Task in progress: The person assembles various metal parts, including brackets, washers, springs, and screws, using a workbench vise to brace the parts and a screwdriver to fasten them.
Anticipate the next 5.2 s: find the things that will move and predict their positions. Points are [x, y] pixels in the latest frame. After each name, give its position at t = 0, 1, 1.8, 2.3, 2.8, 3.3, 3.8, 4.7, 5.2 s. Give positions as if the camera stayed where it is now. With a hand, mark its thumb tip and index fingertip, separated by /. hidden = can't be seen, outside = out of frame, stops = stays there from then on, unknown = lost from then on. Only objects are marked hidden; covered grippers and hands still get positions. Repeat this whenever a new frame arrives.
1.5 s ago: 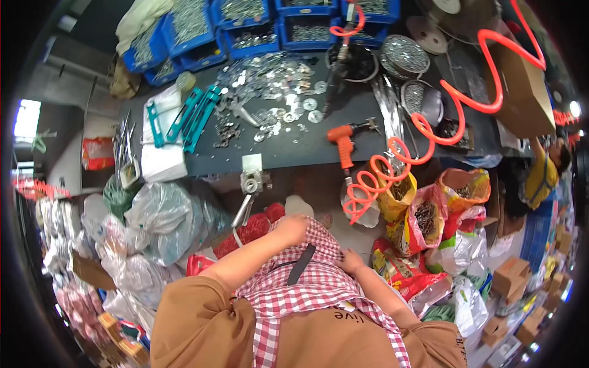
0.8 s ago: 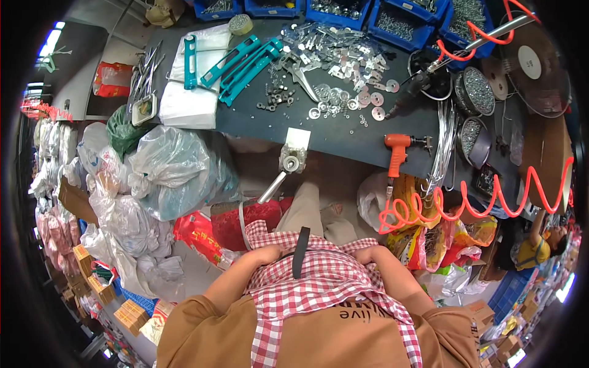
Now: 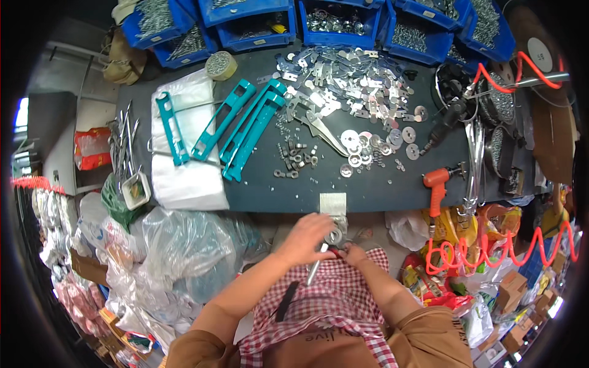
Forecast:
silver caulking gun handle assembly: [311, 120] [311, 120] [311, 120] [315, 112] [262, 201] [266, 215] [297, 214] [288, 205] [288, 209]
left hand: [331, 253]/[332, 226] [336, 241]/[345, 225] [340, 231]/[342, 208] [328, 226]/[331, 209] [267, 212]/[272, 198] [256, 223]/[262, 206] [301, 232]/[296, 223] [287, 220]/[289, 210] [286, 224]/[288, 216]
right hand: [341, 257]/[342, 252] [337, 216]/[337, 208] [364, 196]/[365, 195] [339, 131]/[346, 124] [315, 202]/[312, 187] [313, 195]/[316, 187] [304, 233]/[307, 225] [323, 136]/[327, 128] [428, 97]/[430, 94]

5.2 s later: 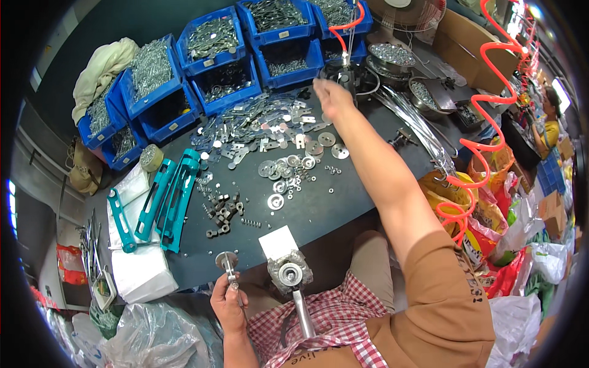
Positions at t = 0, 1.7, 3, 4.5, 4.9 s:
silver caulking gun handle assembly: [230, 271] [215, 264] [224, 282] [248, 258] [264, 254]
flat slotted metal release plate: hidden [237, 286] hidden [244, 252] [260, 246]
left hand: [230, 286]/[232, 277] [226, 276]/[226, 263] [217, 299]/[214, 273] [254, 284]/[244, 250] [273, 279]/[257, 242]
right hand: [312, 95]/[312, 92] [259, 297]/[248, 292] [279, 178]/[278, 175] [253, 247]/[251, 242] [270, 241]/[268, 239]

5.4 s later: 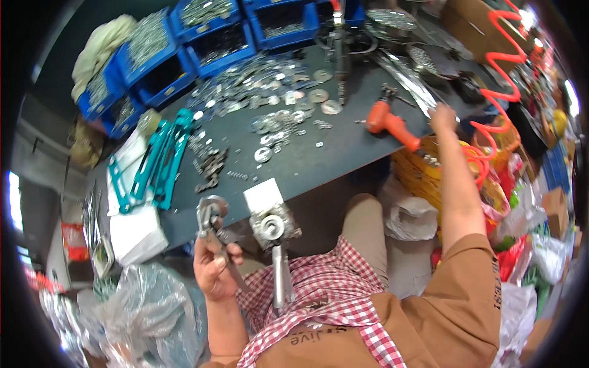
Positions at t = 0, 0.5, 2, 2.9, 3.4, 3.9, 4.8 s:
silver caulking gun handle assembly: [214, 235] [211, 230] [258, 234] [213, 248] [221, 244] [212, 242] [248, 236]
long hooked metal rod: hidden hidden [269, 151] [244, 165] [236, 180] [230, 185] [267, 168]
small dark metal block with hole: hidden hidden hidden [249, 227] [228, 240] [219, 237] hidden
left hand: [219, 262]/[211, 222] [210, 261]/[212, 219] [269, 276]/[253, 235] [201, 288]/[203, 234] [209, 289]/[211, 237] [206, 286]/[207, 235] [252, 273]/[231, 237]
right hand: [430, 106]/[437, 103] [437, 100]/[436, 96] [278, 236]/[266, 223] [257, 229]/[251, 226] [239, 250]/[228, 243] [226, 245]/[220, 237] [262, 233]/[248, 224]

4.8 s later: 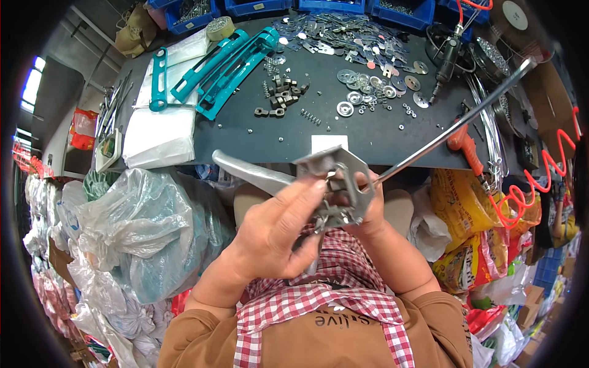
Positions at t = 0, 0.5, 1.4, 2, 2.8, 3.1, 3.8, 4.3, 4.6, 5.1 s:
silver caulking gun handle assembly: [331, 186] [335, 193] [309, 131] [301, 102] [338, 117] [345, 164] [301, 146] [306, 158] [287, 159] [286, 174]
long hooked metal rod: [451, 131] [468, 171] [396, 112] [415, 105] [415, 105] [415, 105] [415, 105] [410, 101] [420, 97] [363, 202]
flat slotted metal release plate: hidden hidden [374, 125] hidden hidden hidden hidden [381, 135] stops
left hand: [308, 229]/[319, 180] [314, 243]/[325, 200] [308, 163]/[308, 123] [319, 148]/[311, 110] [325, 169]/[325, 115] [318, 206]/[325, 153] [305, 194]/[290, 155] [289, 192]/[286, 160] [279, 187]/[259, 156] [282, 205]/[261, 172]
right hand: [347, 189]/[331, 173] [334, 210]/[329, 188] [379, 126]/[376, 128] [372, 115]/[380, 104] [361, 131]/[349, 143] [362, 158]/[345, 167] [372, 127]/[381, 122] [417, 120]/[421, 114] [435, 129]/[435, 130] [431, 215]/[429, 210]

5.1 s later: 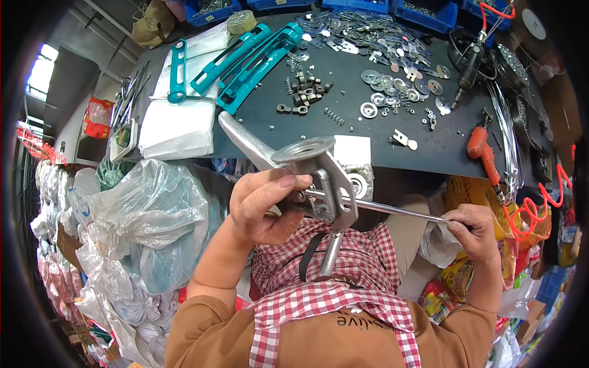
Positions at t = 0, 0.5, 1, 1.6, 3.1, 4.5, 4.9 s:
silver caulking gun handle assembly: [313, 177] [324, 187] [328, 158] [319, 155] [321, 165] [292, 156] [291, 165]
long hooked metal rod: [387, 209] [400, 208] [408, 179] [406, 180] [398, 204] [463, 119] [449, 117]
left hand: [306, 207]/[289, 174] [295, 204]/[319, 201] [298, 179]/[322, 165] [304, 178]/[315, 142] [304, 190]/[319, 177] [278, 180]/[289, 145] [271, 187]/[287, 150]
right hand: [448, 224]/[446, 219] [460, 216]/[458, 209] [475, 187]/[476, 186] [468, 193]/[467, 190] [453, 216]/[455, 213] [437, 134]/[441, 123] [430, 120]/[436, 119]

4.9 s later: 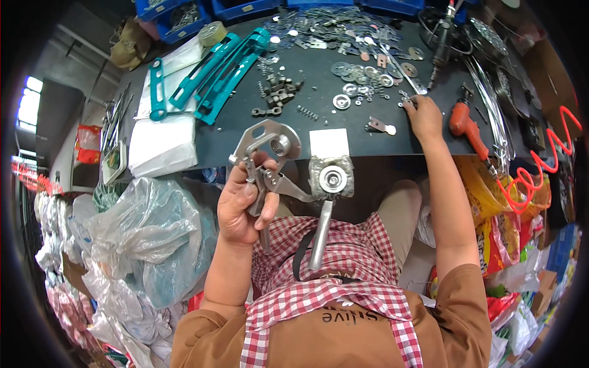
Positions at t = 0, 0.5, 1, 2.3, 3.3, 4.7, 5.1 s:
silver caulking gun handle assembly: [262, 166] [260, 173] [258, 170] [287, 151] [274, 172] [280, 170] [291, 191]
flat slotted metal release plate: [381, 126] [381, 126] [381, 126] [381, 126] [385, 109] [281, 204] [288, 180]
small dark metal block with hole: [406, 99] [286, 174] hidden [407, 113] stops
small coil spring: hidden [271, 195] hidden [309, 173] hidden hidden hidden
left hand: [245, 188]/[258, 151] [246, 209]/[256, 162] [247, 197]/[246, 167] [289, 181]/[286, 160] [269, 193]/[274, 179] [277, 191]/[283, 177] [297, 207]/[293, 175]
right hand: [406, 103]/[413, 102] [301, 182]/[305, 161] [407, 117]/[409, 110] [316, 177]/[310, 166] [389, 134]/[391, 119] [307, 217]/[295, 207] [311, 201]/[300, 185]

